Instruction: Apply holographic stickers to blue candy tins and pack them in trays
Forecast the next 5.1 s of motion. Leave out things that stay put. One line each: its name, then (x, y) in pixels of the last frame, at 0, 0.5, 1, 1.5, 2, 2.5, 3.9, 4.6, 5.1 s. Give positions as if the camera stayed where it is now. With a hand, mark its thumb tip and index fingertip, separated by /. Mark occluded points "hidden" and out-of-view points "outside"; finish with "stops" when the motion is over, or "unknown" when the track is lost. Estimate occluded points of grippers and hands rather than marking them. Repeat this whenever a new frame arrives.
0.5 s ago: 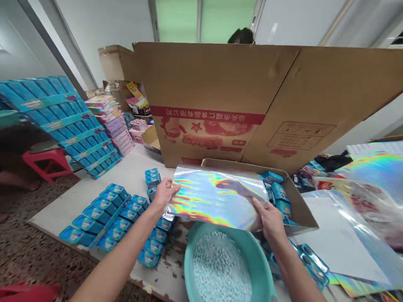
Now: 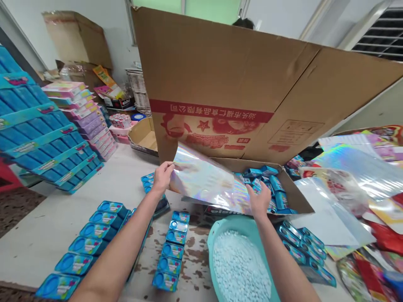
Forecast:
holographic sticker sheet: (211, 180) (153, 262) outside outside outside outside outside outside outside
left hand: (174, 164)/(176, 165) (148, 186)/(150, 183) outside/(110, 274) outside outside unknown
right hand: (246, 183)/(254, 181) (194, 200)/(183, 189) (202, 277)/(201, 252) outside outside outside outside outside (103, 301)/outside

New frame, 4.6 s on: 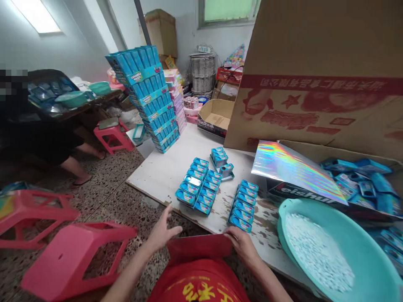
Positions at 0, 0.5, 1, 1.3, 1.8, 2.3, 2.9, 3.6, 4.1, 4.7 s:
holographic sticker sheet: (199, 247) (190, 223) (192, 224) (198, 229) (199, 220) (198, 219) (214, 233) (208, 228) (234, 206) (231, 201)
right hand: (224, 232)/(222, 237) (196, 215)/(194, 219) (210, 215)/(209, 221) (218, 220)/(217, 225) (222, 217)/(220, 218) (219, 216)/(218, 215) (239, 222)/(237, 229) (246, 209)/(244, 215) (257, 181)/(256, 187) (256, 190)/(255, 184)

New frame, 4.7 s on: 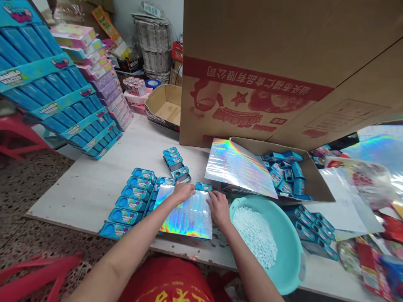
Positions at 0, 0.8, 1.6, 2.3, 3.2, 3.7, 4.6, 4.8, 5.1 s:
holographic sticker sheet: (186, 211) (183, 211) (179, 218) (179, 218) (181, 212) stops
small holographic sticker: hidden (216, 210) (107, 245) (112, 234) (117, 232) stops
small holographic sticker: hidden hidden hidden hidden hidden hidden (177, 228) (131, 230) (121, 217)
left hand: (194, 191)/(192, 195) (196, 189)/(197, 190) (96, 243)/(106, 236) (103, 231)/(107, 229) (196, 198)/(194, 188) (198, 197)/(194, 190) (173, 231)/(172, 237) (122, 231)/(129, 230) (105, 215)/(112, 214)
right hand: (208, 199)/(208, 191) (224, 212)/(226, 216) (114, 242)/(120, 247) (120, 231)/(121, 227) (204, 199)/(206, 190) (203, 203)/(205, 193) (179, 227)/(181, 228) (136, 230)/(138, 232) (122, 219)/(125, 221)

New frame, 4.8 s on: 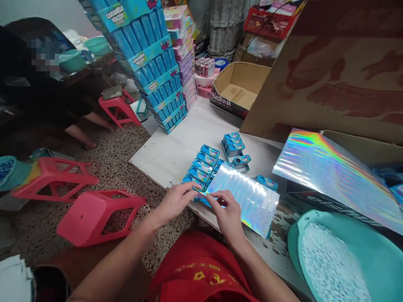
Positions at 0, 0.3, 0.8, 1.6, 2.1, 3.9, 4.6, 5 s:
holographic sticker sheet: (243, 198) (243, 198) (243, 198) (235, 194) (236, 194) (244, 194) (236, 194) (236, 193)
small holographic sticker: (201, 193) (190, 180) stops
left hand: (198, 191)/(202, 192) (183, 174)/(186, 175) (181, 176)/(184, 173) (257, 186)/(257, 179) (257, 186)/(256, 180) (179, 174)/(185, 171) (250, 179)/(249, 178) (252, 177)/(249, 178)
right hand: (210, 195)/(209, 197) (194, 181)/(195, 184) (197, 180)/(206, 179) (264, 190)/(269, 182) (264, 195)/(264, 194) (211, 175)/(213, 173) (256, 186)/(256, 182) (254, 187)/(255, 181)

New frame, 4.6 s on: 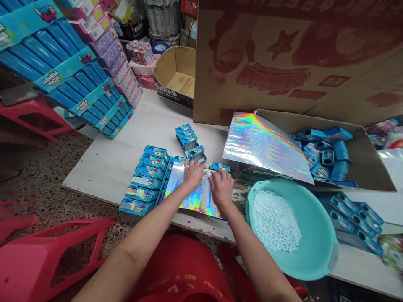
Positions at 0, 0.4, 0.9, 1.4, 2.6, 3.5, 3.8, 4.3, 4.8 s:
small holographic sticker: hidden (208, 178) (214, 183) (183, 186) (149, 171) stops
small holographic sticker: hidden hidden hidden hidden hidden (210, 182) (192, 182) (146, 172) (150, 162)
left hand: (205, 171)/(205, 170) (206, 169)/(205, 170) (205, 166)/(208, 163) (175, 188)/(178, 191) (173, 175)/(181, 173) (206, 174)/(207, 165) (189, 182)/(185, 188) (131, 175)/(136, 179) (140, 159)/(143, 157)
right hand: (210, 177)/(211, 173) (208, 178)/(209, 172) (219, 182)/(222, 185) (187, 184)/(190, 188) (203, 169)/(205, 164) (214, 177)/(217, 180) (195, 178)/(199, 176) (143, 173)/(150, 180) (153, 161)/(158, 161)

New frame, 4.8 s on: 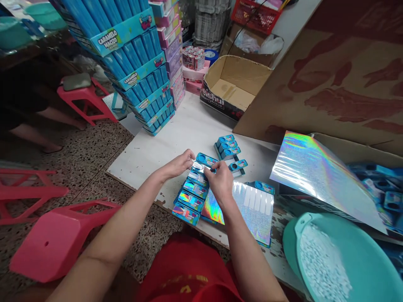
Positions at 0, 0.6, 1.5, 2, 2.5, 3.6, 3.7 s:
small holographic sticker: hidden hidden hidden hidden (242, 190) (268, 197) (267, 202)
left hand: (194, 164)/(195, 162) (210, 177)/(216, 170) (235, 181)/(237, 182) (238, 180)/(237, 181) (239, 181)/(237, 182) (255, 187)/(255, 180) (266, 200)/(261, 188)
right hand: (207, 168)/(213, 170) (249, 178)/(249, 176) (245, 193)/(245, 187) (243, 190)/(246, 183) (242, 191)/(243, 187) (279, 205)/(279, 209) (277, 205)/(277, 208)

